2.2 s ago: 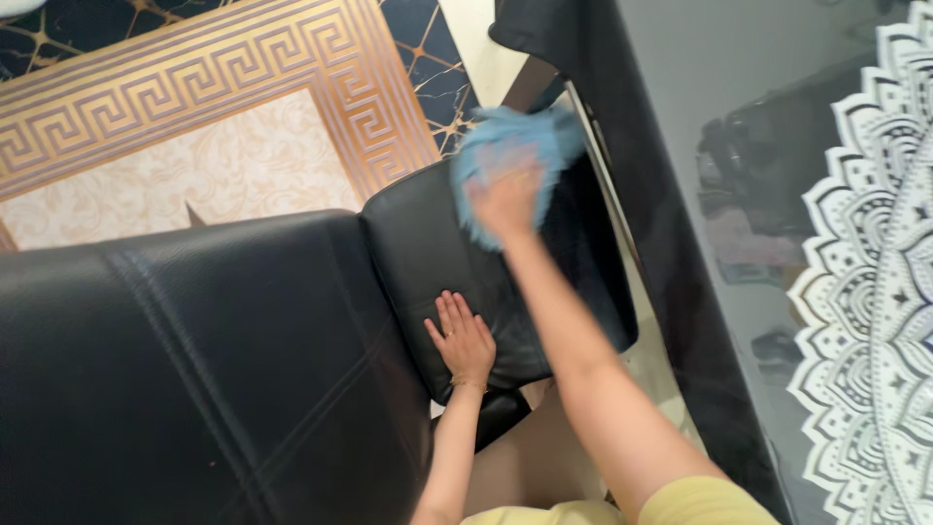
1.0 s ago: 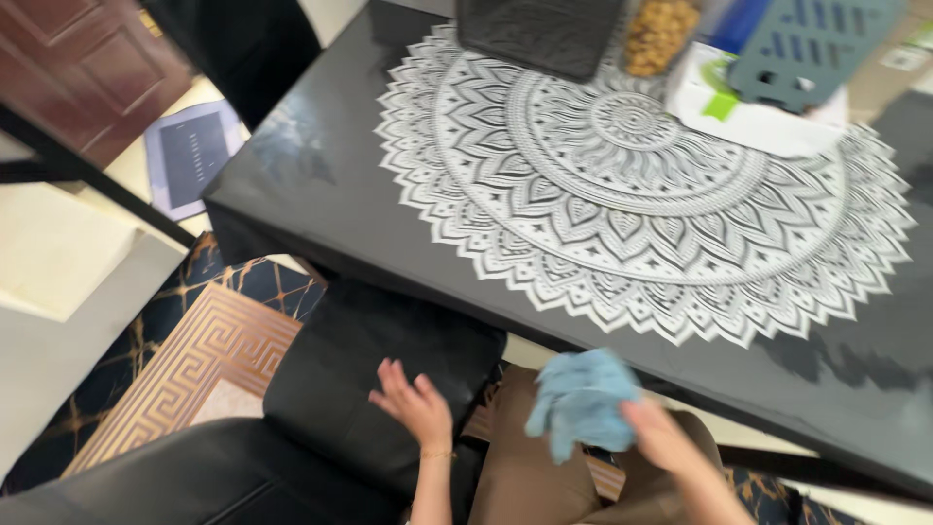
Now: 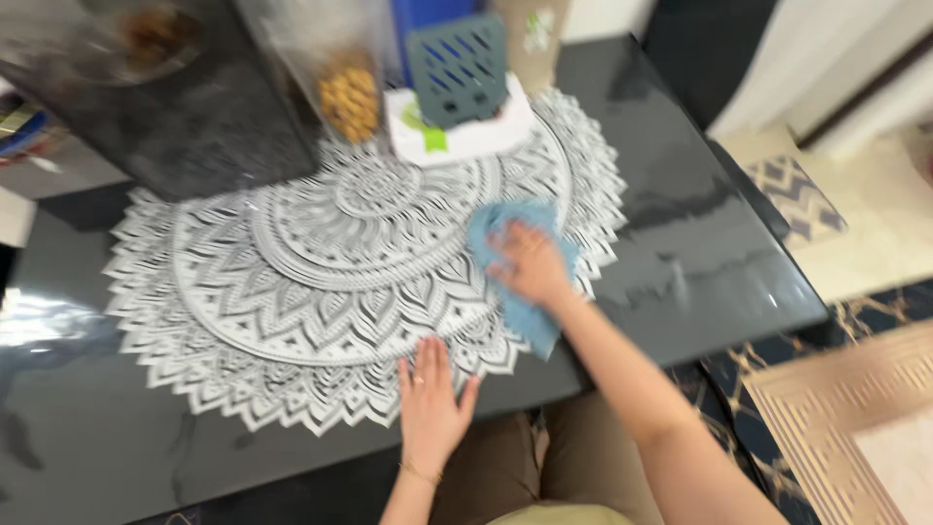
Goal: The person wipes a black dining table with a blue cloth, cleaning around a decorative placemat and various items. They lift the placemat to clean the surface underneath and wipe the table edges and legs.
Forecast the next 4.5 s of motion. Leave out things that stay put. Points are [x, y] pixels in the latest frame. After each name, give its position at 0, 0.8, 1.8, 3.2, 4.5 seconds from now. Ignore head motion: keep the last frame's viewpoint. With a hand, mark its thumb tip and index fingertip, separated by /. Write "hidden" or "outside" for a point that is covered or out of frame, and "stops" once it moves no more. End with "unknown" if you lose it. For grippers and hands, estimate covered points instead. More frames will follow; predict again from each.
blue cleaning cloth: [522, 267] [505, 310] outside [553, 203] [581, 145]
clear plastic table cover: [394, 262] [394, 262] [413, 253] [393, 241] [390, 233]
left hand: [471, 383]/[432, 346] [455, 364]/[421, 329] [609, 361]/[607, 349] [458, 261]/[451, 268] [459, 266]/[454, 270]
right hand: [493, 273]/[493, 240] [484, 318]/[479, 285] outside [526, 241]/[522, 217] [556, 164]/[563, 144]

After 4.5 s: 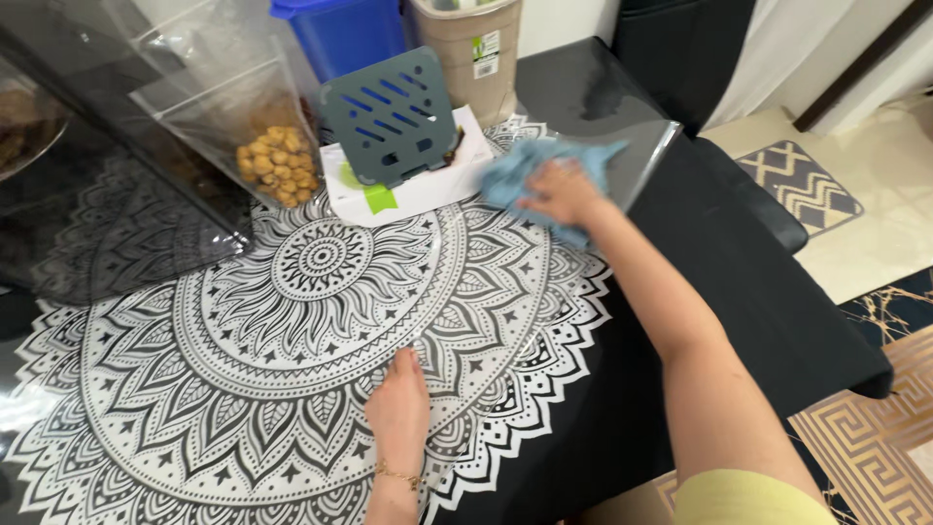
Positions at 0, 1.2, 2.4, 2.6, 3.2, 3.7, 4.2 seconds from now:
blue cleaning cloth: [547, 182] [751, 500] [734, 252] [547, 341] [579, 235] [662, 378] outside
clear plastic table cover: [343, 306] [372, 336] [333, 335] stops
left hand: [414, 357]/[409, 360] [580, 483]/[581, 468] [552, 518]/[481, 445] [528, 500]/[454, 430] [496, 478]/[410, 445] outside outside
right hand: [521, 208]/[527, 181] [772, 442]/[738, 433] [682, 242]/[697, 212] [519, 376]/[504, 341] [537, 244]/[542, 218] [634, 405]/[621, 360] outside

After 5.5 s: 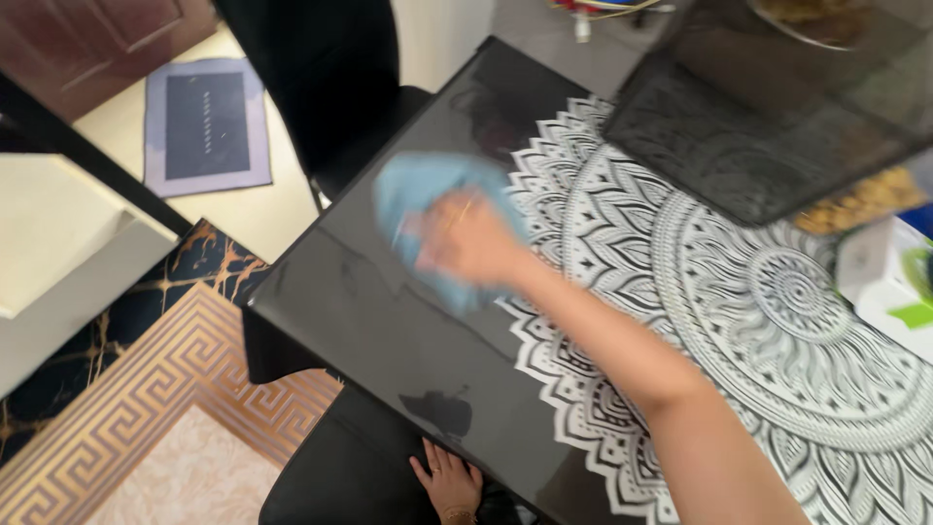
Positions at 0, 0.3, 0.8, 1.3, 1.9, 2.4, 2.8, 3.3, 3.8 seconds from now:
blue cleaning cloth: [449, 226] [594, 370] outside outside outside outside outside outside outside
left hand: [467, 456]/[444, 436] [477, 445]/[450, 423] [527, 473]/[493, 446] outside/[692, 483] outside outside outside/[717, 522] outside/[718, 523] outside/[707, 522]
right hand: [429, 264]/[416, 228] [580, 409]/[559, 360] outside outside outside outside outside outside outside

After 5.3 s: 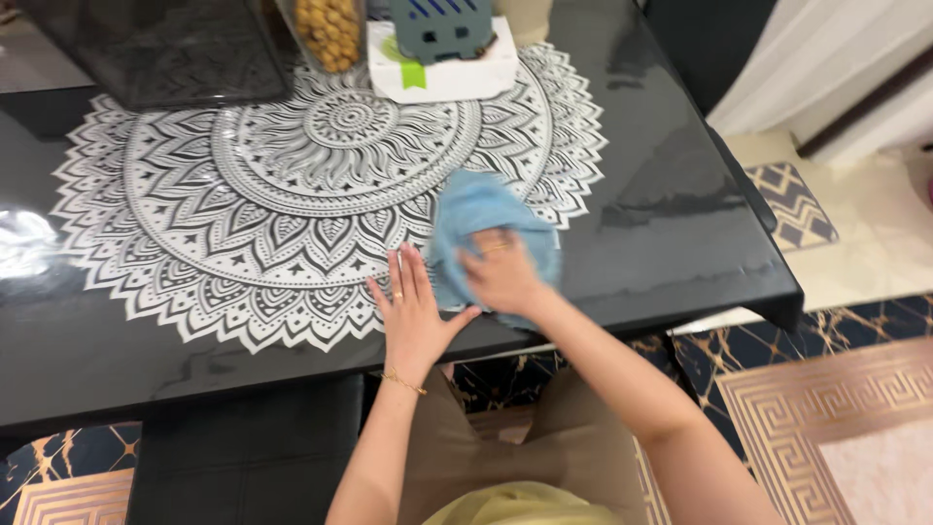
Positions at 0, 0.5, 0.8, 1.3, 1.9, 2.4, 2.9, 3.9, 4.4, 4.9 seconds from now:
blue cleaning cloth: [493, 245] [389, 180] [581, 143] [582, 255] [572, 260] [519, 348] [452, 288] [425, 318] [180, 333] [420, 311]
left hand: [477, 309]/[407, 247] [464, 297]/[408, 256] [462, 294]/[409, 255] [454, 281]/[411, 250] [459, 287]/[428, 259] [480, 346]/[478, 297] [501, 332]/[505, 287] [493, 333]/[452, 293] [234, 308]/[197, 299] [481, 330]/[457, 297]
right hand: [472, 275]/[462, 251] [378, 192]/[371, 164] [568, 144]/[579, 120] [546, 280]/[554, 247] [561, 257]/[581, 234] [544, 306]/[537, 290] [507, 252]/[509, 239] [498, 251]/[495, 242] [523, 246]/[519, 244] [513, 250]/[511, 248]

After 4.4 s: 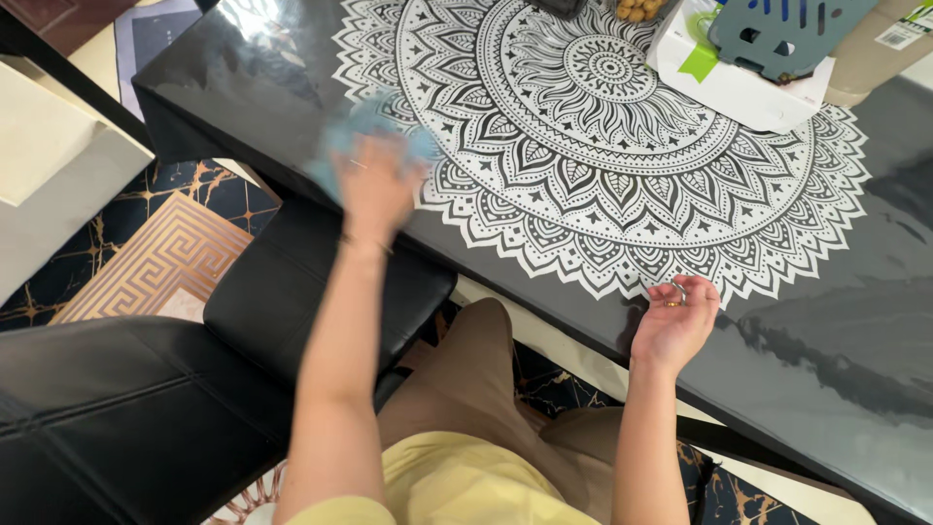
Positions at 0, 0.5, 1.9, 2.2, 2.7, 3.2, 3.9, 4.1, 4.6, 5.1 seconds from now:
blue cleaning cloth: [373, 155] [560, 274] [354, 163] [534, 260] [268, 105] [592, 276] [302, 133] [443, 197] [666, 325] [674, 305]
left hand: [422, 164]/[401, 137] [605, 328]/[603, 286] [412, 179]/[386, 144] [576, 313]/[575, 259] [318, 102]/[281, 75] [626, 338]/[635, 287] [353, 130]/[317, 103] [493, 219]/[475, 178] [650, 276]/[659, 251] [604, 299]/[595, 254]
right hand: [701, 287]/[697, 282] [688, 283]/[686, 280] [667, 273]/[660, 274] [681, 275]/[675, 275] [674, 277]/[671, 273] [695, 282]/[691, 279] [702, 283]/[699, 281] [704, 282]/[700, 279] [642, 320]/[675, 294] [640, 295]/[669, 268]

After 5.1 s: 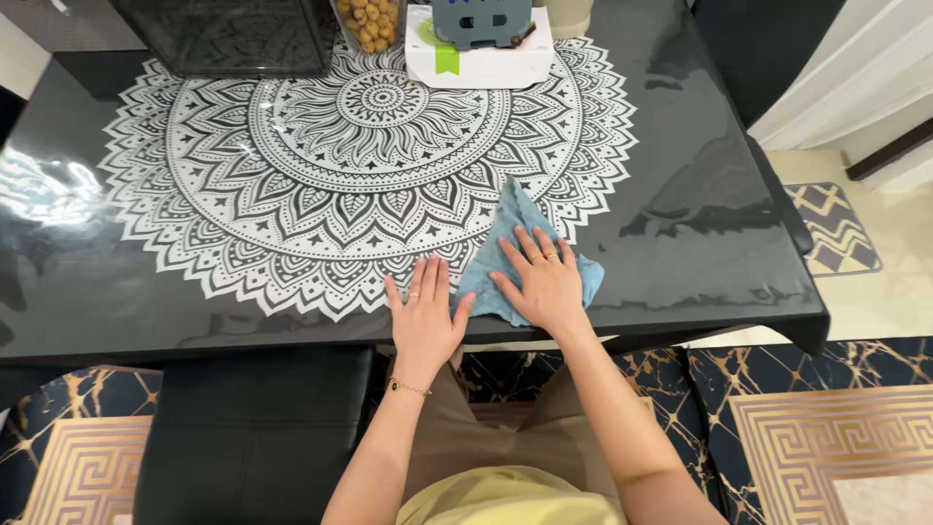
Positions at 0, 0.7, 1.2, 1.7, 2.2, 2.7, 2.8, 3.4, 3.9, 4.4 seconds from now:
blue cleaning cloth: [525, 265] [709, 215] [477, 234] [743, 197] [677, 270] [612, 152] [601, 118] [683, 82] [743, 230] [534, 246]
left hand: [470, 295]/[442, 263] [470, 288]/[440, 259] [466, 288]/[438, 259] [466, 286]/[436, 252] [535, 226]/[513, 188] [559, 206]/[540, 170] [559, 206]/[541, 170] [555, 204]/[538, 173] [562, 203]/[543, 164] [393, 181]/[370, 147]
right hand: [496, 274]/[504, 239] [672, 204]/[705, 183] [444, 252]/[443, 212] [709, 187]/[737, 165] [650, 278]/[669, 243] [580, 167]/[581, 131] [571, 127]/[567, 95] [659, 76]/[678, 54] [702, 225]/[728, 194] [495, 260]/[509, 212]

